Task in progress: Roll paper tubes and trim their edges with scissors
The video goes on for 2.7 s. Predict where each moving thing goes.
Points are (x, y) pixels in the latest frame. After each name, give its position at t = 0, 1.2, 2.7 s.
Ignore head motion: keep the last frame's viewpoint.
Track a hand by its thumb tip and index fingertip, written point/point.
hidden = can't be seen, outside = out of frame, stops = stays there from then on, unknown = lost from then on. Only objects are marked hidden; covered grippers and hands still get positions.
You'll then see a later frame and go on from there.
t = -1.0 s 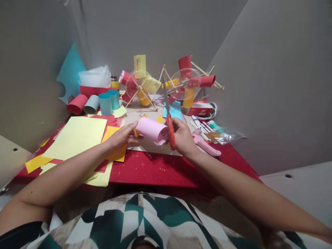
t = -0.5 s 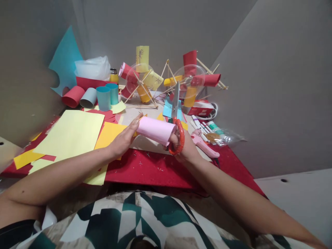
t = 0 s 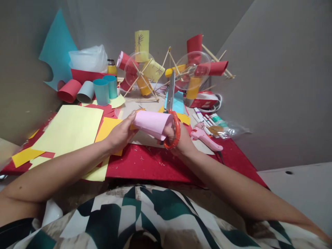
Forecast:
pink paper tube with yellow base: (152, 124) (133, 138) (171, 96)
large scissors with green and orange handles: (172, 114) (179, 111) (199, 102)
left hand: (137, 113)/(145, 109) (141, 121)/(143, 126) (130, 112)/(129, 121)
right hand: (155, 127)/(158, 124) (160, 128)/(170, 125) (177, 108)/(179, 111)

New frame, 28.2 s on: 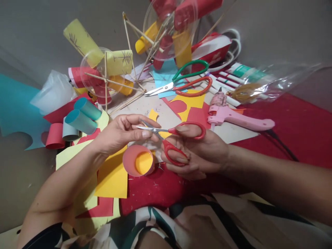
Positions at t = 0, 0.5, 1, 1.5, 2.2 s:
small red-handled scissors: (173, 136) (197, 125) (196, 123) (195, 123) (172, 126)
left hand: (154, 134)/(161, 128) (98, 116)/(97, 122) (46, 182)/(60, 158) (135, 155)/(139, 151) (140, 165)/(141, 148)
right hand: (170, 129)/(185, 160) (214, 112)/(224, 154) (213, 114)/(218, 150) (201, 114)/(211, 151) (171, 124)/(171, 138)

